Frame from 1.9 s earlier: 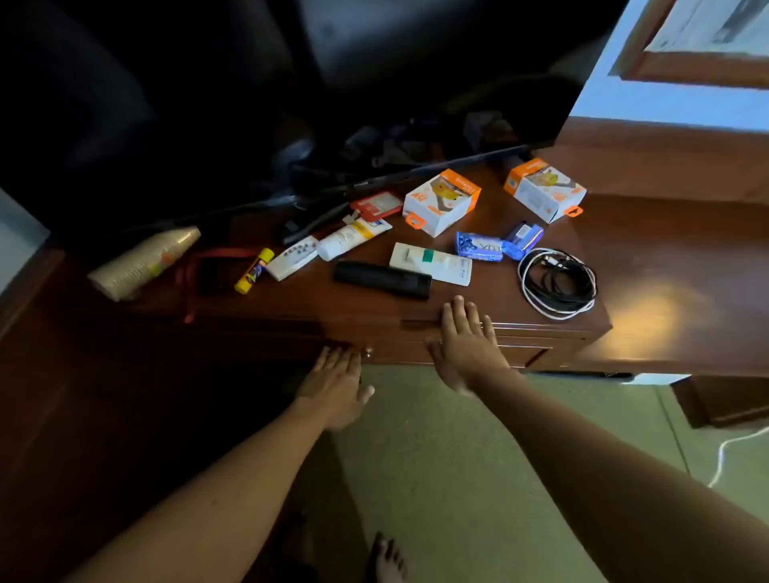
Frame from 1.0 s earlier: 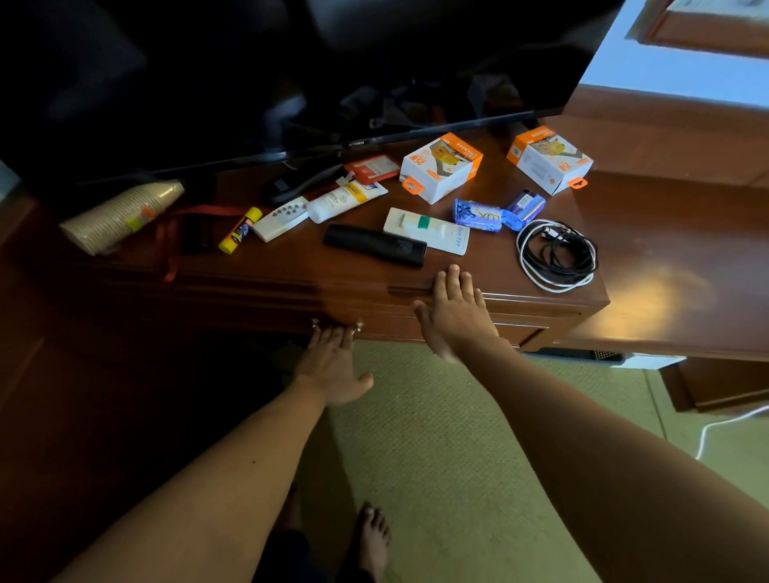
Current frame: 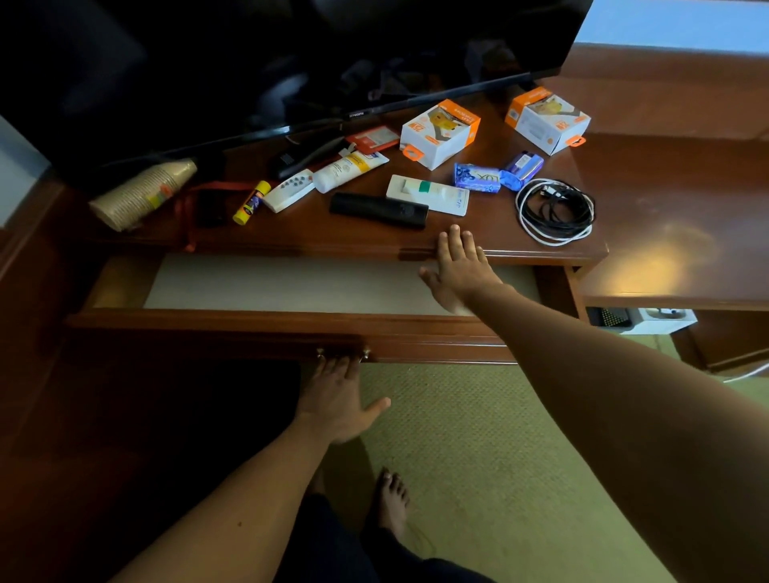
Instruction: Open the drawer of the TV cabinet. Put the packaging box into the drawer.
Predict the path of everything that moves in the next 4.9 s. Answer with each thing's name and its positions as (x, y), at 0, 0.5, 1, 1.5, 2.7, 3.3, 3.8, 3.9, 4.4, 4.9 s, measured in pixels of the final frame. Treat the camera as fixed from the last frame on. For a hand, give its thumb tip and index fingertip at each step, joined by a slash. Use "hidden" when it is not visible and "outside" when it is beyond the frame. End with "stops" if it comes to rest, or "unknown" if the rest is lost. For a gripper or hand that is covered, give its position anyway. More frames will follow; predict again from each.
wooden drawer: (330, 301) (333, 307) (327, 313) (325, 318) (330, 327) (396, 347) stops
orange and white charger box: (440, 133) (440, 133) (440, 133) (440, 133) (440, 133) (440, 133) (440, 133) (440, 133) (444, 133) (460, 133)
orange and white charger box: (548, 120) (548, 120) (548, 120) (548, 120) (548, 120) (548, 120) (548, 120) (548, 120) (535, 111) (532, 124)
left hand: (390, 397)/(354, 350) (389, 421)/(353, 370) (387, 439)/(352, 386) (385, 463)/(353, 407) (378, 496)/(347, 444) (421, 284)/(415, 242) (483, 163)/(475, 138) (480, 141)/(470, 117) (465, 139)/(457, 108) (486, 138)/(489, 109)
right hand: (422, 266)/(445, 232) (422, 271)/(443, 235) (419, 274)/(440, 236) (418, 275)/(440, 239) (419, 270)/(441, 244) (478, 261)/(471, 232) (548, 170)/(545, 161) (553, 149)/(551, 138) (528, 143)/(542, 110) (546, 117)/(553, 94)

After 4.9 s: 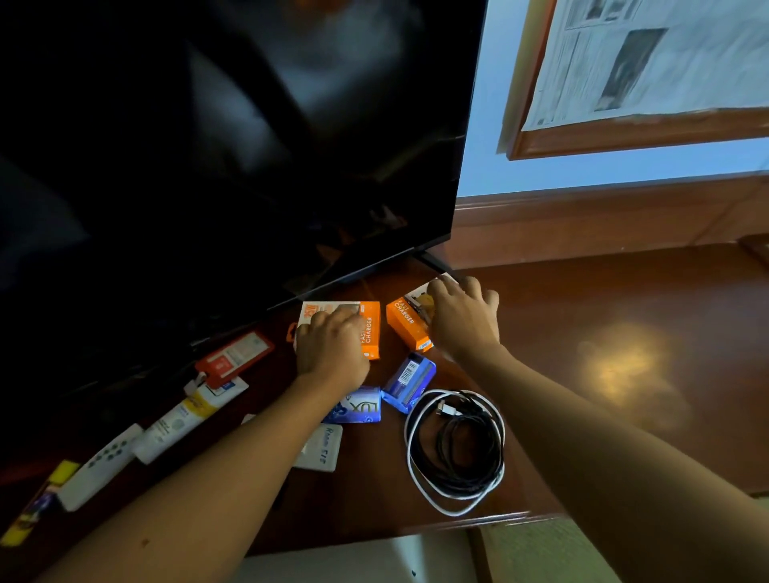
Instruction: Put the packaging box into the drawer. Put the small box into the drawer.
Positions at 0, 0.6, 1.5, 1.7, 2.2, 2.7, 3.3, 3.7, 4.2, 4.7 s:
orange and white charger box: (342, 327) (345, 325) (354, 340) (329, 428) outside outside outside outside outside outside
orange and white charger box: (419, 313) (419, 308) (442, 337) (431, 418) outside outside outside outside outside outside
left hand: (360, 350)/(360, 312) (368, 330)/(335, 312) (388, 356)/(321, 312) (366, 467)/(289, 401) outside outside outside outside outside (360, 429)/(359, 378)
right hand: (428, 314)/(433, 285) (406, 299)/(429, 274) (410, 350)/(468, 308) (392, 455)/(461, 390) outside outside outside outside outside (414, 408)/(398, 365)

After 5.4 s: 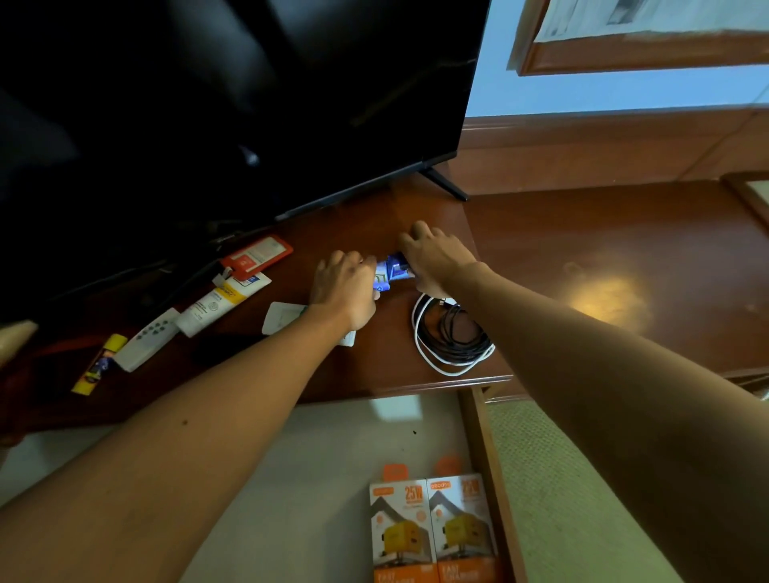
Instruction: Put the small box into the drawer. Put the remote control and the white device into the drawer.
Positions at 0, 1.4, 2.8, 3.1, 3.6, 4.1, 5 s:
blue Lux soap box: (376, 278) (393, 423) (404, 444) (396, 446) stops
blue Lux soap box: (400, 267) (424, 419) (436, 444) (431, 448) (435, 448) stops
flat black remote control: (223, 350) (223, 350) (223, 350) (223, 350) (223, 350) (264, 354) (247, 482)
white device with green band: (292, 321) (292, 321) (292, 321) (292, 321) (292, 321) (294, 322) (303, 485)
left hand: (375, 291)/(370, 262) (393, 441)/(389, 413) (387, 446)/(386, 425) (376, 446)/(375, 422) (276, 400)/(277, 372) (259, 369)/(269, 330) (269, 495)/(252, 478)
right hand: (413, 273)/(404, 246) (439, 437)/(418, 402) (433, 457)/(432, 422) (421, 465)/(424, 434) (337, 399)/(336, 379) (326, 351)/(303, 304) (297, 504)/(327, 437)

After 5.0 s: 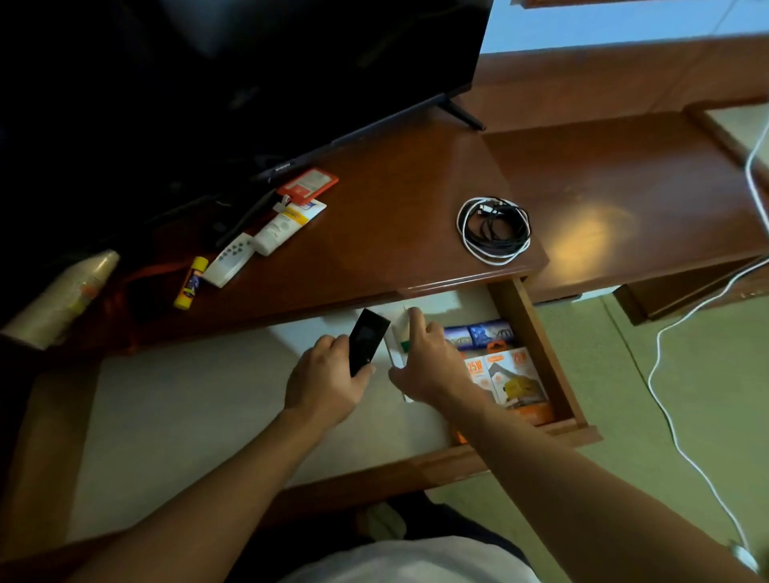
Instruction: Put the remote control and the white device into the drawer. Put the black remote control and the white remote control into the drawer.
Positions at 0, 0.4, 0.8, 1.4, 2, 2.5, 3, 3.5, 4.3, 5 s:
flat black remote control: (363, 345) (351, 405) (353, 410) (378, 404) (401, 404) (400, 403) (394, 403) (354, 397) stops
white device with green band: (400, 352) (393, 411) (401, 415) (427, 417) (430, 407) (429, 408) (427, 414) (416, 409) (393, 397) (393, 397)
left hand: (374, 363)/(353, 356) (371, 396)/(344, 385) (370, 400)/(342, 348) (392, 395)/(365, 351) (399, 409)/(382, 350) (400, 408)/(383, 352) (392, 404)/(373, 358) (286, 340)/(281, 316) (213, 248)/(223, 212) (250, 239)/(228, 208)
right hand: (394, 372)/(409, 318) (391, 426)/(390, 354) (392, 417)/(398, 366) (406, 392)/(410, 372) (425, 385)/(418, 369) (425, 387)/(416, 370) (415, 396)/(410, 369) (311, 344)/(302, 335) (236, 286)/(230, 258) (278, 284)/(278, 245)

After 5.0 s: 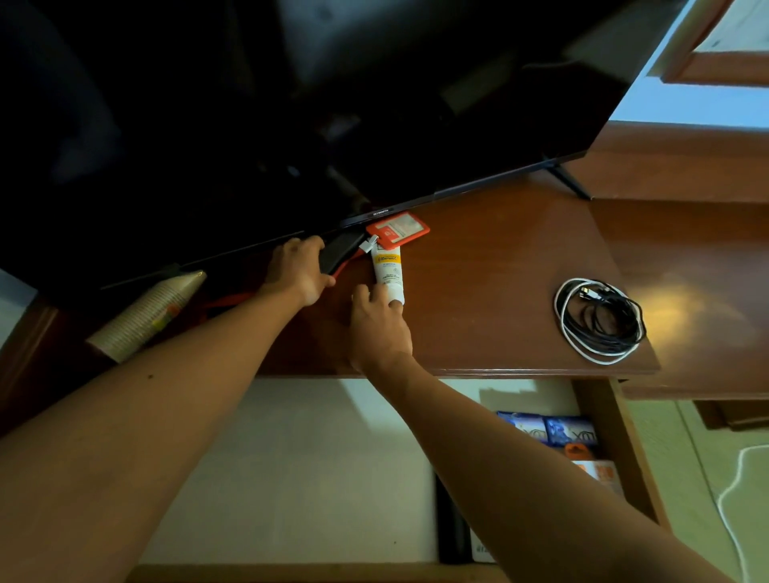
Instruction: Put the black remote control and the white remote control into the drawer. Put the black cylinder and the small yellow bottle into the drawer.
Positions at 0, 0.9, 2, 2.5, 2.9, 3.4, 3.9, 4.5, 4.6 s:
curved black remote control: (336, 252) (350, 335) (384, 480) (387, 493) (397, 498) (392, 516) stops
small white remote control: hidden (383, 363) (423, 537) (425, 527) (426, 529) (423, 545) stops
black cylinder: (222, 316) (222, 316) (222, 316) (222, 316) (222, 316) (222, 316) (216, 294) (222, 275) (223, 276)
yellow glue stick: (284, 335) (284, 335) (284, 335) (284, 335) (284, 335) (284, 335) (329, 339) (297, 324) (295, 324)
left hand: (333, 282)/(318, 246) (352, 380)/(331, 339) (395, 503)/(370, 469) (404, 467)/(389, 427) (403, 485)/(391, 426) (381, 455)/(371, 430) (239, 341)/(229, 319) (250, 313)/(210, 282) (259, 322)/(221, 293)
right hand: (355, 338)/(363, 297) (382, 384)/(390, 339) (407, 506)/(421, 474) (431, 511)/(426, 478) (432, 516)/(424, 478) (389, 452)/(387, 427) (309, 337)/(333, 321) (298, 330)/(318, 299) (295, 329)/(309, 312)

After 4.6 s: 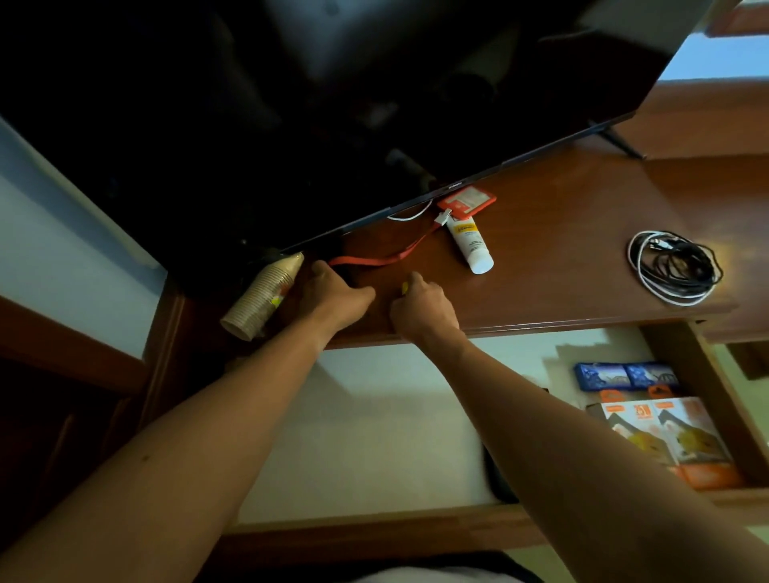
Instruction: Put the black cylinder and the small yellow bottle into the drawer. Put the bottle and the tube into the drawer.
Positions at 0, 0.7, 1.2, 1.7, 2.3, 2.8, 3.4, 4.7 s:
black cylinder: (324, 255) (416, 341) (448, 399) (454, 430) (457, 446) stops
yellow glue stick: (406, 290) (448, 342) (465, 392) (476, 456) (480, 473) stops
wrapped stack of paper cups: (261, 297) (261, 297) (261, 297) (261, 297) (261, 297) (261, 297) (261, 297) (274, 279)
left hand: (372, 291)/(327, 271) (441, 380)/(405, 339) (459, 445)/(432, 393) (470, 475)/(440, 410) (454, 420)/(432, 369) (463, 429)/(448, 385) (465, 426)/(441, 376) (299, 309)/(272, 274)
right hand: (401, 296)/(407, 281) (449, 350)/(449, 338) (466, 397)/(462, 375) (472, 443)/(477, 428) (476, 462)/(477, 438) (487, 414)/(480, 391) (488, 427)/(475, 397) (464, 285)/(460, 257)

